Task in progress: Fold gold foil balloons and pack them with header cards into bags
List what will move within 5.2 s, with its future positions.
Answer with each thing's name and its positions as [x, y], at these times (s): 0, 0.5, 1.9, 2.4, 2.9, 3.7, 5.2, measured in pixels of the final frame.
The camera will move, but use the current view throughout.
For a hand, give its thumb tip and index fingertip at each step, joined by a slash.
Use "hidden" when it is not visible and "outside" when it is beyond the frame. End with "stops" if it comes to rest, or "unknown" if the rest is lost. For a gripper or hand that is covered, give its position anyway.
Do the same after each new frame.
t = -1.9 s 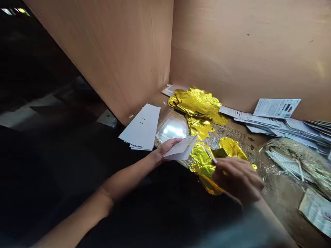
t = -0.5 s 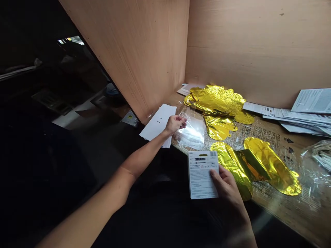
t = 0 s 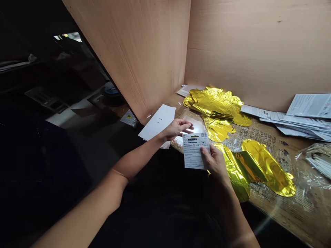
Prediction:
white printed header card: [196, 151] [199, 151] [209, 158] [208, 161] [211, 166] [219, 170] [226, 161]
clear plastic bag: [193, 128] [199, 123] [213, 134] [210, 144] [214, 159] [220, 169] [226, 161]
left hand: [194, 124]/[192, 127] [199, 140]/[195, 136] [207, 139]/[209, 140] [211, 147]/[210, 146] [215, 154]/[214, 151] [213, 189]/[220, 182] [214, 172]/[217, 171]
right hand: [201, 146]/[198, 145] [203, 145]/[206, 137] [217, 165]/[215, 172] [218, 167]/[216, 177] [223, 175]/[225, 190] [222, 182]/[218, 190] [270, 215]/[267, 215]

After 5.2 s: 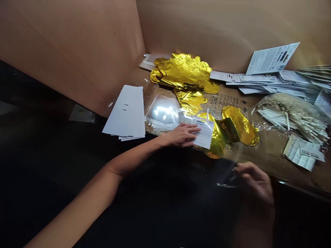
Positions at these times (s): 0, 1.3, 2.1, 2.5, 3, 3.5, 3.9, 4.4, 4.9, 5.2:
white printed header card: [202, 132] outside hidden hidden hidden hidden hidden hidden hidden hidden
clear plastic bag: [202, 132] outside hidden hidden hidden hidden hidden hidden hidden hidden
gold foil balloon: [230, 130] [230, 130] [232, 134] [232, 138] [225, 140] [237, 138] [213, 150] [197, 142] [184, 158] [180, 155]
left hand: [193, 145]/[195, 144] [193, 138]/[194, 136] [214, 154]/[223, 141] [211, 152]/[215, 148] [216, 156]/[223, 146] [217, 129]/[214, 129] [209, 142]/[209, 138] [193, 145]/[195, 129] [181, 152]/[186, 154] [132, 115]/[118, 104]
right hand: [237, 167]/[235, 166] [276, 88]/[272, 99] [240, 133]/[237, 139] [221, 156]/[220, 153] [228, 144]/[229, 151] [227, 137]/[224, 139] [212, 145]/[209, 141] [198, 141]/[194, 135] [192, 150]/[189, 149] [191, 150]/[187, 149]

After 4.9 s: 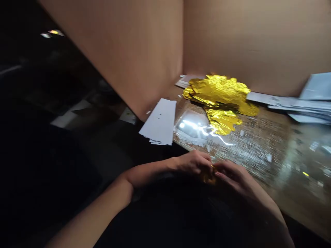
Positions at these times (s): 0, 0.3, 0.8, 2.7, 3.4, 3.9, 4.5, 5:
gold foil balloon: [209, 175] [206, 169] [220, 159] hidden hidden hidden hidden hidden
white printed header card: [159, 120] [161, 120] [161, 109] [215, 148] [213, 151] [225, 174] [217, 186] [217, 178]
clear plastic bag: hidden hidden hidden hidden [192, 126] [192, 126] [212, 132] [229, 143]
left hand: [204, 169]/[210, 173] [163, 123]/[154, 112] [161, 119]/[159, 120] [218, 143]/[212, 136] [214, 141]/[215, 139] unknown
right hand: [218, 170]/[214, 169] [216, 170]/[212, 168] [221, 157]/[217, 158] unknown

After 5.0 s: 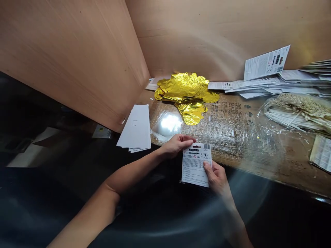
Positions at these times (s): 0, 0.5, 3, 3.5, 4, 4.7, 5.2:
white printed header card: [197, 165] [197, 160] [214, 137] [216, 139] [214, 143] [211, 149] outside
clear plastic bag: [195, 132] [197, 132] [213, 137] [215, 140] [213, 143] [211, 149] outside
left hand: [196, 140]/[196, 142] [198, 147]/[195, 143] [209, 146]/[212, 149] [210, 146]/[211, 150] unknown
right hand: [204, 160]/[198, 158] [204, 158]/[199, 158] [212, 157]/[209, 159] [212, 168]/[216, 170] [241, 198]/[249, 210] [221, 155]/[222, 158] [247, 80]/[244, 91]

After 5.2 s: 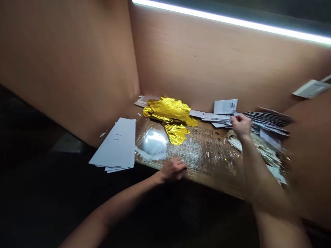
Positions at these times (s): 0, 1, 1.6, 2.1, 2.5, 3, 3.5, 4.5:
gold foil balloon: [176, 133] [192, 143] [192, 168] [230, 150] [222, 162] [196, 151] [188, 162] [186, 168]
left hand: [184, 170]/[184, 171] [183, 141]/[182, 142] [188, 163]/[190, 156] [222, 139]/[216, 133] [206, 133]/[208, 139] [183, 165]/[184, 166] [180, 161]/[180, 160] [178, 169]/[176, 170]
right hand: [215, 116]/[213, 122] [209, 159]/[208, 153] [209, 180]/[207, 175] [230, 139]/[227, 140] [249, 138]/[224, 133] [204, 171]/[201, 174] [195, 170]/[196, 168] [184, 167]/[185, 170]

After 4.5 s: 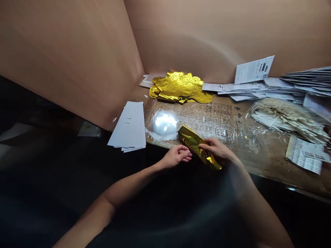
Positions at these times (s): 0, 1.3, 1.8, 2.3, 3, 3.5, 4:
gold foil balloon: [199, 147] [187, 166] [193, 152] [193, 149] hidden hidden hidden
white printed header card: [129, 124] [129, 124] [129, 126] [115, 117] [194, 156] [194, 141] [188, 138]
left hand: [190, 148]/[188, 149] [180, 161]/[187, 164] [138, 126]/[131, 123] [111, 117]/[107, 127] [184, 144]/[186, 149] [197, 137]/[191, 128] [192, 136]/[187, 129]
right hand: [197, 146]/[198, 149] [190, 160]/[190, 159] [196, 152]/[194, 148] [197, 152]/[196, 146] [189, 151]/[195, 154] [219, 136]/[212, 139] [264, 120]/[273, 119]

